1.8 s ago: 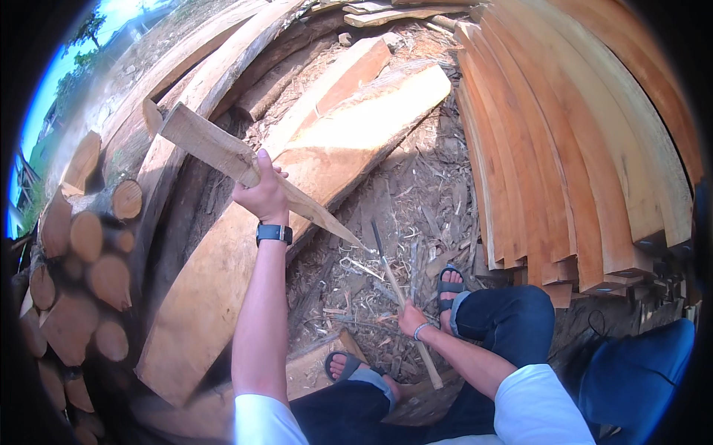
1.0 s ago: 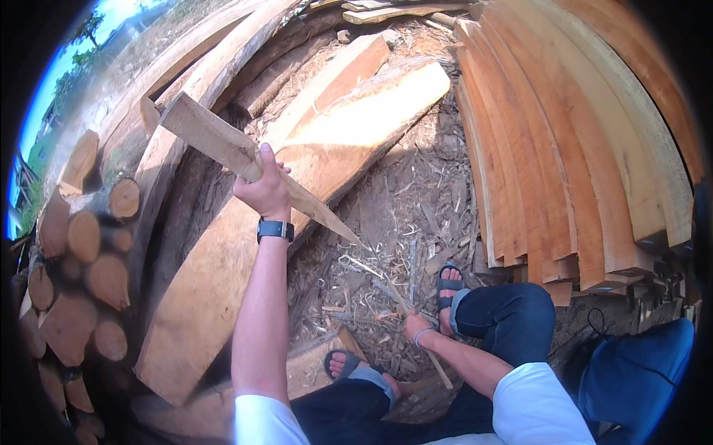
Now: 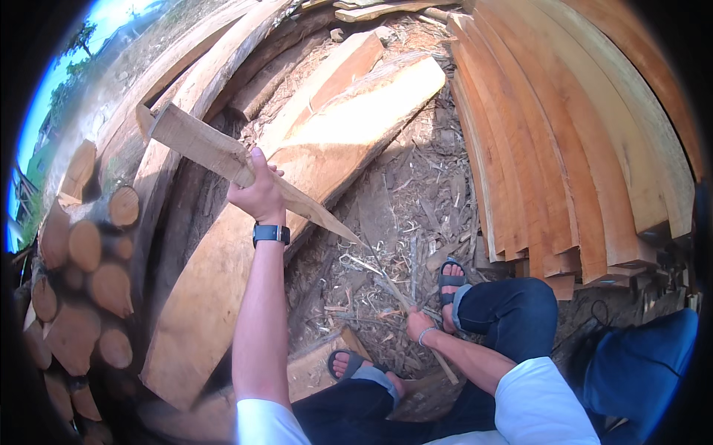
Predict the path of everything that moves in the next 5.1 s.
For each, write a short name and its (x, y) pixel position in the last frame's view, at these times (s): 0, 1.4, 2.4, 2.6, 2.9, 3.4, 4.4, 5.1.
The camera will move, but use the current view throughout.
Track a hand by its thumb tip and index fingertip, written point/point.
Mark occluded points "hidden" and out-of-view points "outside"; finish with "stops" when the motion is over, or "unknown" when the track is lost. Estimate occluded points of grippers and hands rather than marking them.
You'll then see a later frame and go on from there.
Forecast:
pointed wooden stake: (238, 166) (255, 174) (240, 182) (255, 172) (264, 173) (263, 191) (275, 151) (267, 157)
left hand: (256, 147)/(258, 155) (277, 154)/(277, 164) (259, 181)/(259, 187) (266, 175)/(265, 180) (283, 167)/(283, 169) (284, 180)/(286, 189) (294, 135)/(294, 143) (287, 145)/(291, 154)
right hand: (410, 320)/(414, 312) (394, 330)/(398, 322) (418, 325)/(417, 321) (421, 328)/(422, 321) (419, 334)/(425, 332) (416, 333)/(418, 329) (424, 328)/(431, 321) (420, 324)/(427, 320)

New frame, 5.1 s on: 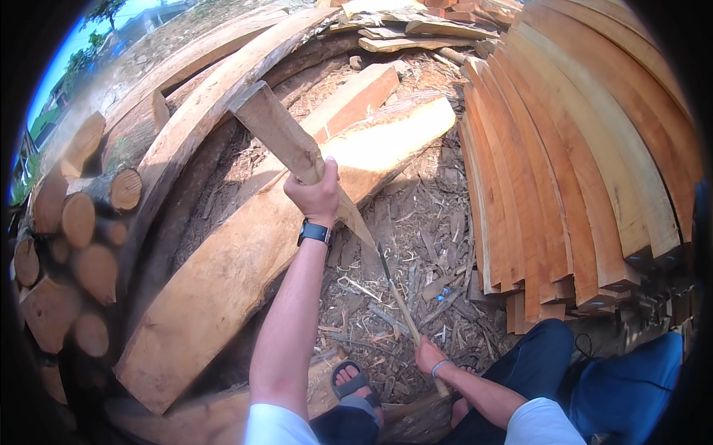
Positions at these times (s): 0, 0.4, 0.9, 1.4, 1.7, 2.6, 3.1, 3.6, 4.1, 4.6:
pointed wooden stake: (306, 165) (302, 162) (313, 163) (304, 165) (287, 166) (272, 172) (264, 181) (254, 185) stops
left hand: (329, 157)/(330, 166) (323, 154)/(322, 165) (336, 160)/(332, 164) (325, 160)/(321, 165) (308, 158)/(305, 165) (294, 162)/(294, 172) (286, 168)/(283, 171) (273, 172)/(270, 175) stops

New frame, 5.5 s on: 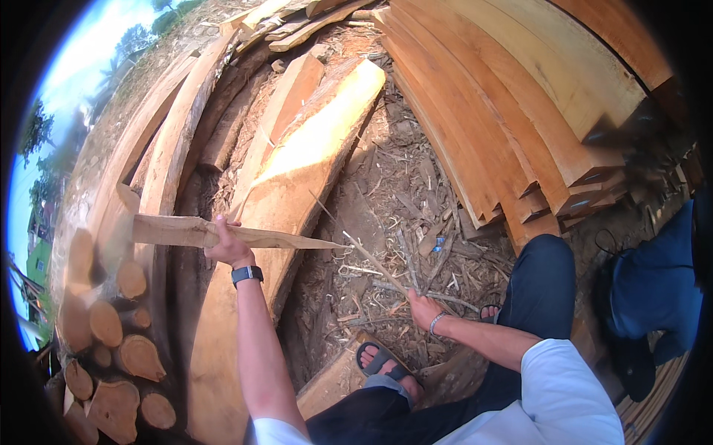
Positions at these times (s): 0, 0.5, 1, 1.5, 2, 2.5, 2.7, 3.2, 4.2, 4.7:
pointed wooden stake: (209, 234) (211, 230) (214, 228) (210, 232) (214, 226) (211, 229) (213, 229) (213, 225) (218, 222) (219, 217)
long wooden-handled knife: (392, 279) (409, 295) (400, 297) (387, 270) (406, 293) (404, 293) (406, 292) (407, 294) (405, 290) (394, 290)
left hand: (219, 215)/(219, 218) (220, 211)/(221, 215) (223, 209)/(227, 213) (220, 213)/(225, 216) (223, 208)/(230, 213) (221, 211)/(228, 215) (223, 211)/(228, 214) (224, 209)/(227, 211) (228, 204)/(231, 211) (231, 200)/(235, 206)
right hand: (420, 311)/(419, 300) (425, 317)/(426, 307) (412, 321)/(413, 320) (412, 304)/(414, 294) (421, 312)/(421, 301) (423, 315)/(421, 300) (425, 314)/(422, 300) (427, 317)/(426, 307) (418, 310)/(420, 300) (401, 310)/(404, 315)

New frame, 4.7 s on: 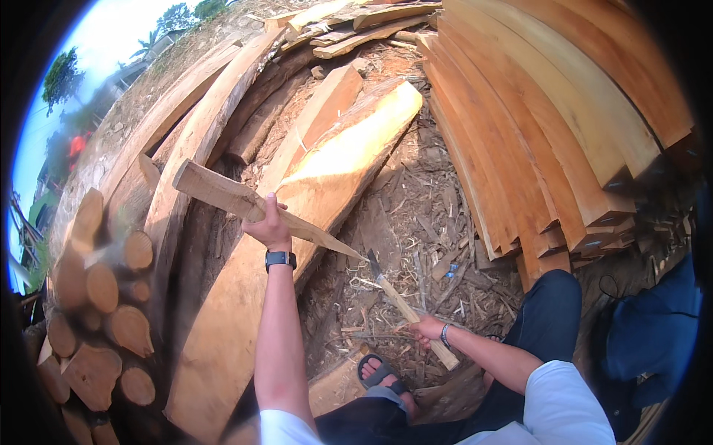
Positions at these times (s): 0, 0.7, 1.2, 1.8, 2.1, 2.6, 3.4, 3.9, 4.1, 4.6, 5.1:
long wooden-handled knife: (405, 308) (419, 313) (411, 305) (412, 307) (405, 310) (405, 283) (408, 294) (403, 286) (414, 307) (415, 308) (413, 313)
right hand: (409, 329)/(411, 334) (430, 333)/(434, 325) (419, 328)/(419, 327) (430, 332)/(432, 323) (415, 334)/(419, 332) (423, 314)/(428, 308) (428, 324)/(431, 317) (424, 322)/(429, 316) (428, 328)/(433, 324) (430, 332)/(433, 326) (427, 337)/(431, 326)

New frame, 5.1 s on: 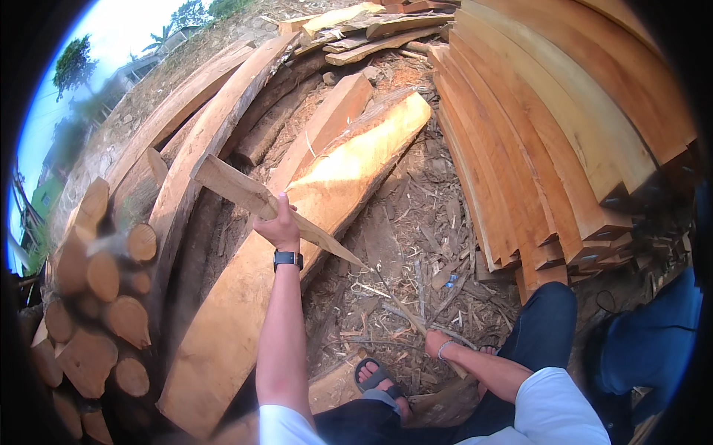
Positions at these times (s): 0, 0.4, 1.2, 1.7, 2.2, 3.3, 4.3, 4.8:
pointed wooden stake: (266, 204) (269, 198) (264, 201) (269, 198) (268, 199) (274, 198) (287, 194) (289, 192)
long wooden-handled knife: (412, 319) (421, 325) (399, 314) (405, 305) (394, 291) (417, 320) (417, 320) (409, 316)
left hand: (281, 191)/(285, 199) (283, 189)/(287, 198) (275, 189)/(278, 200) (283, 185)/(286, 197) (282, 185)/(284, 197) (287, 186)/(282, 195) (301, 181)/(298, 191) (306, 181)/(301, 189)
right hand: (426, 343)/(429, 332) (425, 344)/(429, 334) (409, 341)/(416, 340) (417, 335)/(423, 330) (414, 326)/(419, 321) (425, 339)/(429, 332) (427, 341)/(429, 331) (415, 334)/(416, 331)

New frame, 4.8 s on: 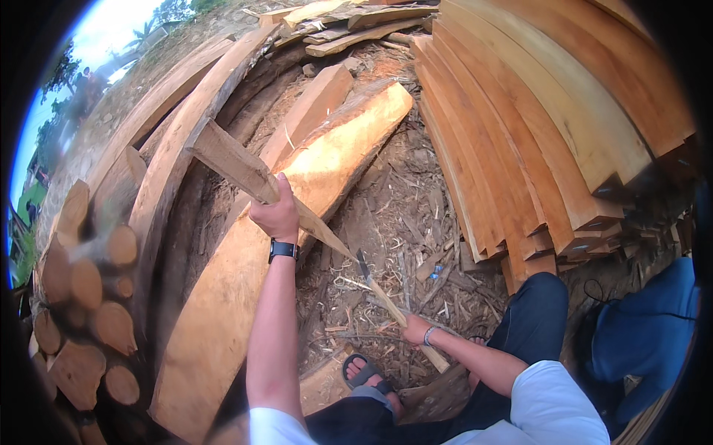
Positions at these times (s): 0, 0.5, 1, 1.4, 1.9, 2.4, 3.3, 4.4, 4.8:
pointed wooden stake: (265, 187) (261, 190) (257, 190) (254, 194) (258, 190) (266, 188) (250, 195) (268, 180) (274, 185)
long wooden-handled knife: (393, 309) (403, 315) (402, 316) (386, 289) (390, 314) (389, 279) (390, 312) (398, 283) (392, 276)
left hand: (283, 174)/(278, 183) (276, 176)/(273, 186) (270, 176)/(268, 188) (269, 178)/(265, 188) (273, 177)/(271, 187) (284, 176)/(276, 184) (266, 182)/(261, 190) (279, 170)/(273, 176) (285, 176)/(277, 180)
right hand: (400, 328)/(401, 325) (412, 333)/(416, 323) (413, 328)/(416, 321) (406, 325)/(408, 315) (393, 333)/(395, 332) (403, 315)/(410, 310) (399, 334)/(407, 337) (409, 307)/(418, 299) (407, 308)/(416, 300)

